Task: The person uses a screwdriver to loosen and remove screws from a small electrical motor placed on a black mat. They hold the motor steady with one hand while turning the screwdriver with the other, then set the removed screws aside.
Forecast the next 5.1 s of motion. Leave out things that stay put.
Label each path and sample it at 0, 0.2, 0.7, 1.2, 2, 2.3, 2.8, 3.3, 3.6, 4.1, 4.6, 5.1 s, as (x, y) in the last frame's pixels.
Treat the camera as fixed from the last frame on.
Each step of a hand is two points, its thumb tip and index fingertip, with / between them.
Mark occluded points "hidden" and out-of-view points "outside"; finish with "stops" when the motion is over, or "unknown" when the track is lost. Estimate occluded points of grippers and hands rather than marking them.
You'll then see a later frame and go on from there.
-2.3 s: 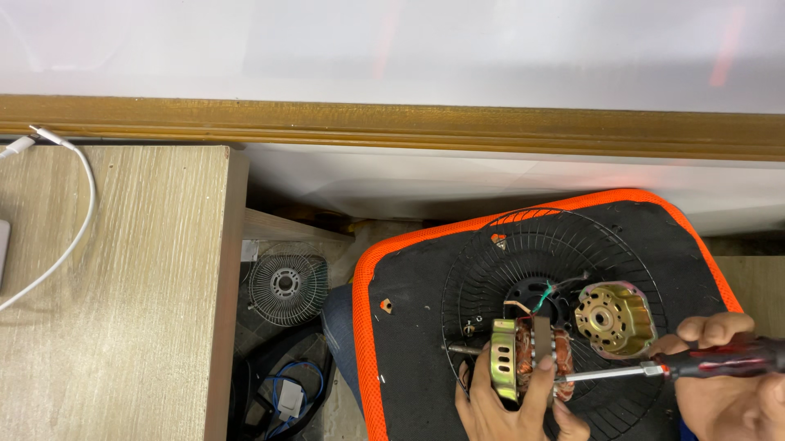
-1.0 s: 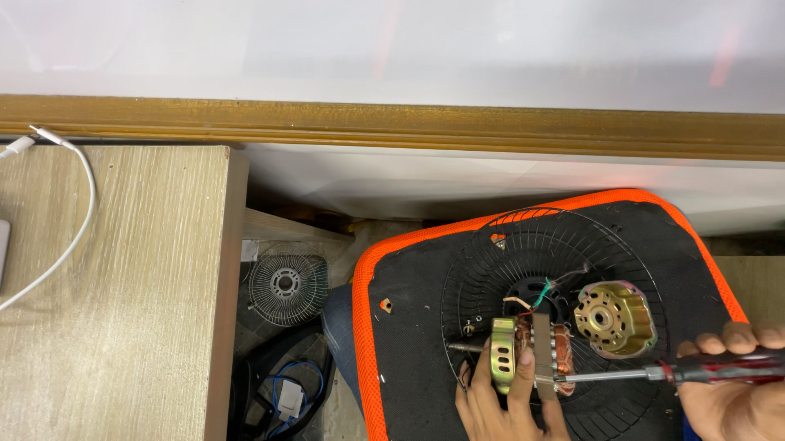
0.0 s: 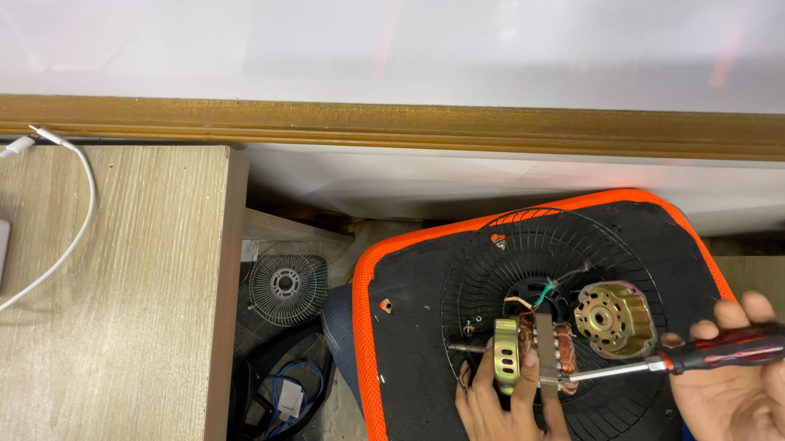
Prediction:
red and black screwdriver: (678, 360) (681, 368) (681, 370) (683, 376) (679, 359) (683, 373) (684, 376) (686, 383) (686, 377) (679, 357) (680, 364) (675, 359)
right hand: (780, 369)/(753, 316) outside/(752, 330) outside/(757, 342) (783, 387)/(756, 365) (781, 377)/(753, 307) outside/(750, 322) outside/(743, 349) (763, 381)/(748, 351) outside/(752, 309) (781, 378)/(751, 318) (778, 382)/(746, 342) (767, 378)/(746, 335)

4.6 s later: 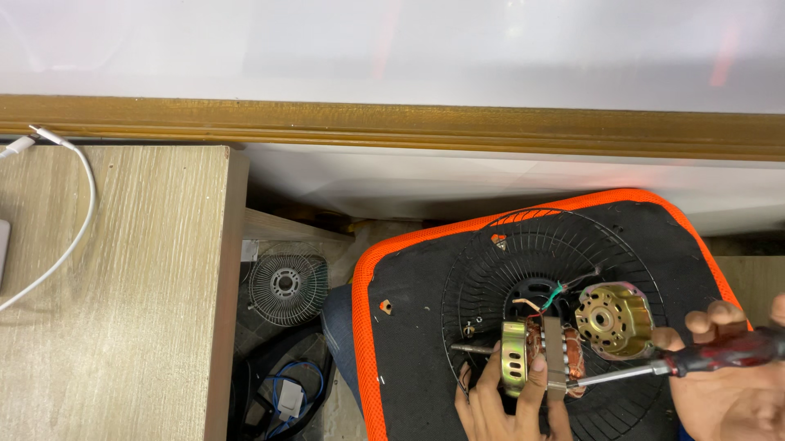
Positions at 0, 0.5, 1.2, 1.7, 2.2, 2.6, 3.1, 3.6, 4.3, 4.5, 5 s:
right hand: (781, 381)/(749, 340) (769, 377)/(749, 334) outside/(777, 344) (783, 374)/(771, 330) outside/(775, 331) outside/(754, 322) outside/(757, 306) (781, 389)/(759, 346) outside/(758, 323) outside/(777, 346) outside/(772, 344)

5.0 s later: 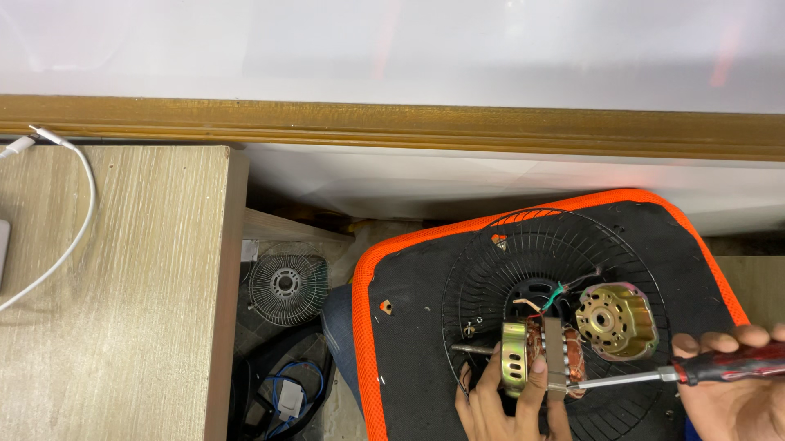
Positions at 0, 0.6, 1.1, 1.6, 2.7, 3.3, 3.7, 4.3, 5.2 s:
right hand: outside/(771, 345) outside/(763, 340) outside/(767, 344) outside/(738, 307) outside/(748, 314) outside/(769, 310) outside/(766, 379) outside/(751, 323) outside/(759, 326)

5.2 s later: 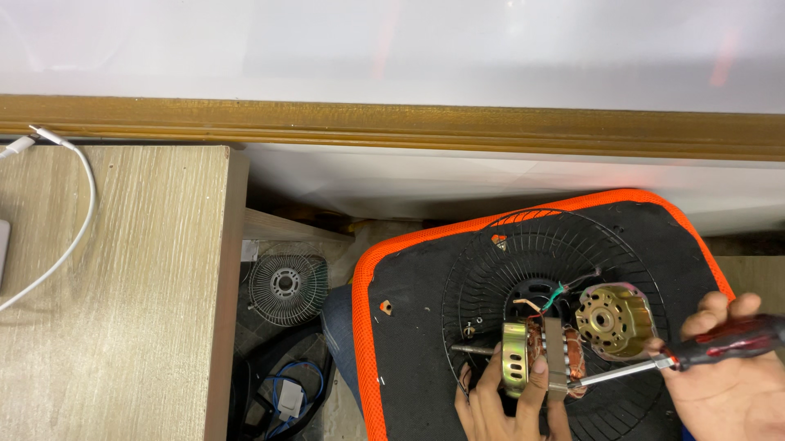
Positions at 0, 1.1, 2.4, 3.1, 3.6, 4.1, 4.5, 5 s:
red and black screwdriver: (682, 356) (686, 370) (684, 359) (687, 368) (686, 365) (683, 357) (685, 368) (686, 375)
right hand: outside/(759, 326) (784, 375)/(749, 341) outside/(753, 310) (784, 378)/(767, 340) outside/(758, 322) outside/(754, 322) (782, 376)/(744, 330) outside/(752, 355)

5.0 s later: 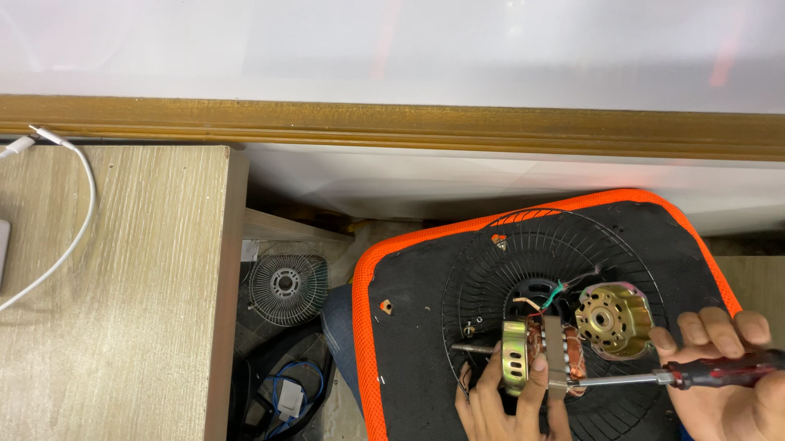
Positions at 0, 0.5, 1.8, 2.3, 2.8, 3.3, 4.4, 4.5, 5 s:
right hand: outside/(751, 354) (781, 387)/(765, 362) outside/(746, 311) (781, 372)/(746, 330) (780, 388)/(762, 362) (781, 398)/(752, 362) outside/(766, 373) (780, 382)/(746, 335) (778, 387)/(762, 356)

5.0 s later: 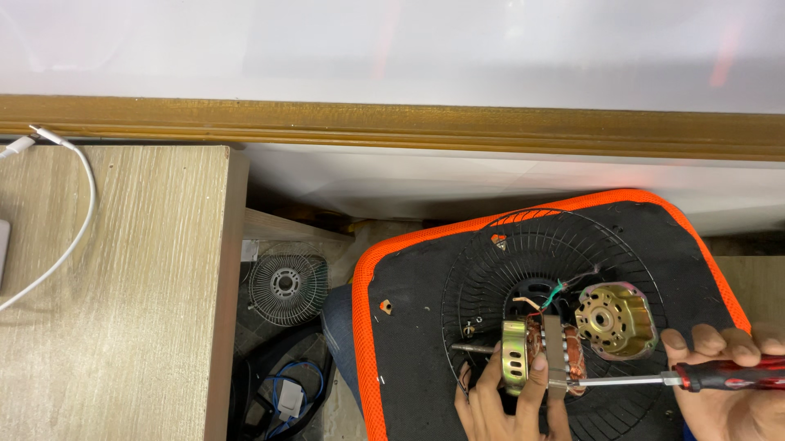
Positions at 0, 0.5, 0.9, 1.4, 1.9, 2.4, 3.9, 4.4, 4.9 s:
red and black screwdriver: (688, 377) (686, 366) (685, 372) (685, 376) (686, 376) (688, 374) (684, 365) (684, 367) (695, 359)
right hand: (778, 387)/(761, 355) (776, 403)/(773, 326) outside/(753, 319) (782, 377)/(742, 346) (769, 380)/(751, 365) (783, 385)/(765, 352) (783, 407)/(760, 319) outside/(756, 317) (771, 369)/(761, 339)

